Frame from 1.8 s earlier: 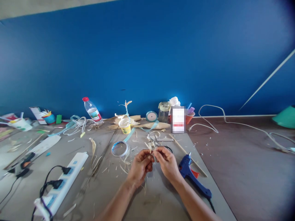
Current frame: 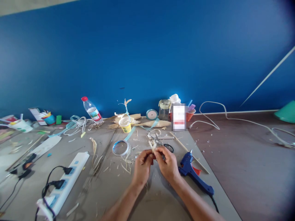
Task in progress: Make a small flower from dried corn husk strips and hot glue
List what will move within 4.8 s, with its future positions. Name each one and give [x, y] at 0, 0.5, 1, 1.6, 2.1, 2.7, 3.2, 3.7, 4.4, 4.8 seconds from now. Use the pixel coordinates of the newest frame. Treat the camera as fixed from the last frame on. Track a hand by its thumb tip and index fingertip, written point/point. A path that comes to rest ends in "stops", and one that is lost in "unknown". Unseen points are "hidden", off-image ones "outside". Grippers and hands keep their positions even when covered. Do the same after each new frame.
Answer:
blue hot glue gun: [193, 174] [193, 174] [193, 174] [193, 173] [194, 169] [166, 176] [158, 171] [157, 170] [155, 169] [155, 169]
small corn husk flower: [153, 147] [138, 142] [142, 144] stops
left hand: [153, 155]/[156, 154] [142, 147]/[142, 146] [145, 148]/[145, 148] [145, 151]/[145, 149] stops
right hand: [156, 152]/[154, 154] [155, 154]/[153, 157] [160, 152]/[157, 148] [198, 176]/[197, 165] [198, 176]/[195, 165] [165, 189]/[161, 173] [160, 180]/[156, 170] [159, 177]/[156, 170] [157, 175]/[156, 170] [157, 175]/[157, 171]

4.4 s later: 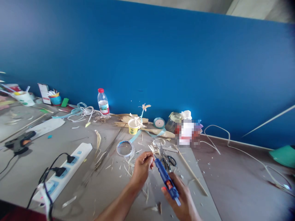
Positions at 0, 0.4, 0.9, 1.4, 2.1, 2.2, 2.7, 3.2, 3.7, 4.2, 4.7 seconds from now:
blue hot glue gun: [166, 180] [166, 180] [167, 180] [166, 180] [166, 179] [166, 180] [171, 181] [200, 185] [204, 194] stops
small corn husk flower: [152, 150] [152, 150] [152, 150] [152, 150] [152, 149] [152, 149] [151, 149] [146, 146] stops
left hand: [153, 158]/[155, 158] [153, 158]/[155, 157] [153, 158]/[154, 159] [153, 158]/[155, 157] [153, 158]/[155, 158] [153, 158]/[155, 157] [153, 158]/[155, 157] [149, 154]/[150, 152] [148, 152]/[148, 151] stops
right hand: [165, 186]/[165, 180] [165, 186]/[165, 182] [165, 186]/[166, 181] [165, 185]/[166, 183] [164, 185]/[166, 183] [165, 185]/[167, 184] [168, 189]/[168, 181] [199, 192]/[201, 182] [205, 189]/[205, 180] [154, 161]/[153, 159] [156, 157]/[154, 157]

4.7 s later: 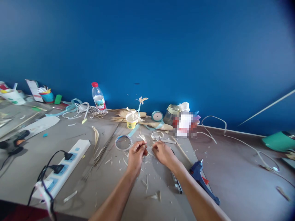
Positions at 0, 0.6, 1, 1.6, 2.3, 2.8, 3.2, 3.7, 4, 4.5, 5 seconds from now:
small corn husk flower: [143, 139] [142, 138] [147, 141] [149, 143] [152, 144] stops
left hand: [146, 145]/[146, 143] [146, 145]/[145, 143] [150, 147]/[149, 145] [152, 149]/[152, 149] [153, 149]/[156, 150] [153, 150]/[156, 149] [152, 150]/[155, 149] [152, 150]/[155, 150] [152, 149]/[154, 151] [149, 148]/[150, 151] [148, 151]/[152, 150]
right hand: [155, 149]/[153, 150] [153, 151]/[150, 153] [158, 145]/[157, 143] [156, 145]/[155, 145] [157, 146]/[155, 146] [157, 146]/[155, 147] [157, 147]/[154, 147] [157, 146]/[154, 146] [156, 147]/[154, 147] [156, 148]/[155, 148] [152, 150]/[150, 150]

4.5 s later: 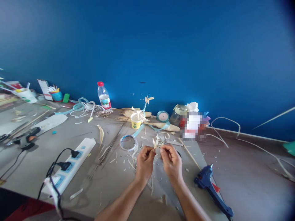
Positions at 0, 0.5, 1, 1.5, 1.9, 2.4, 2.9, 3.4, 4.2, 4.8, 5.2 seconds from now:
small corn husk flower: [155, 145] [158, 145] [158, 149] [159, 150] [157, 148] [158, 149] [159, 149] [158, 149] [159, 152] [162, 154] [162, 155]
left hand: [154, 149]/[155, 153] [154, 152]/[158, 152] [154, 153]/[158, 154] [155, 155]/[159, 154] [154, 154]/[158, 154] [159, 153]/[161, 150] [158, 150]/[161, 148] [158, 151]/[158, 151] [157, 151]/[156, 155] [159, 154]/[159, 155] [160, 153]/[159, 156]
right hand: [162, 150]/[160, 150] [158, 151]/[156, 152] [159, 153]/[157, 153] [160, 153]/[158, 151] [159, 153]/[158, 153] [160, 152]/[160, 153] [160, 151]/[159, 152] [159, 151]/[159, 153] [165, 147]/[162, 152] [168, 146]/[169, 151] [166, 148]/[167, 154]

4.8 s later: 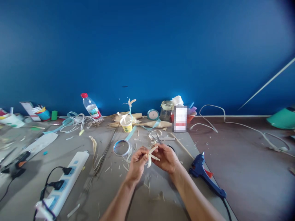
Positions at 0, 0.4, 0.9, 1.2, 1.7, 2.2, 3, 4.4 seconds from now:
small corn husk flower: [151, 154] [151, 155] [153, 155] [147, 146] [143, 144] [141, 143] [140, 143] [138, 142]
left hand: [148, 155]/[149, 155] [149, 153]/[150, 156] [150, 154]/[151, 156] [144, 149]/[145, 148] [143, 149]/[142, 148] [141, 147]/[141, 147] [142, 148]/[142, 151] [141, 147]/[140, 146]
right hand: [156, 145]/[158, 149] [153, 147]/[155, 153] [160, 142]/[161, 146] [152, 146]/[154, 149] [145, 153]/[144, 152] [145, 153]/[144, 152] [146, 156]/[142, 153] [161, 142]/[158, 142]

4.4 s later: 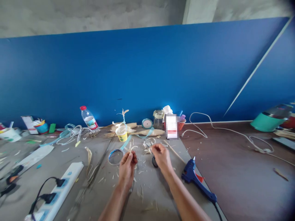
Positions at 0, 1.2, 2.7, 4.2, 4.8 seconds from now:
small corn husk flower: [131, 149] [130, 148] [126, 149] [141, 153] [142, 154]
left hand: [133, 153]/[133, 153] [132, 154]/[133, 154] [129, 152]/[131, 152] [145, 159]/[143, 162] [144, 158]/[143, 165]
right hand: [153, 148]/[150, 149] [144, 133]/[147, 136] [140, 129]/[141, 129] [146, 162]/[146, 166] [147, 160]/[148, 167]

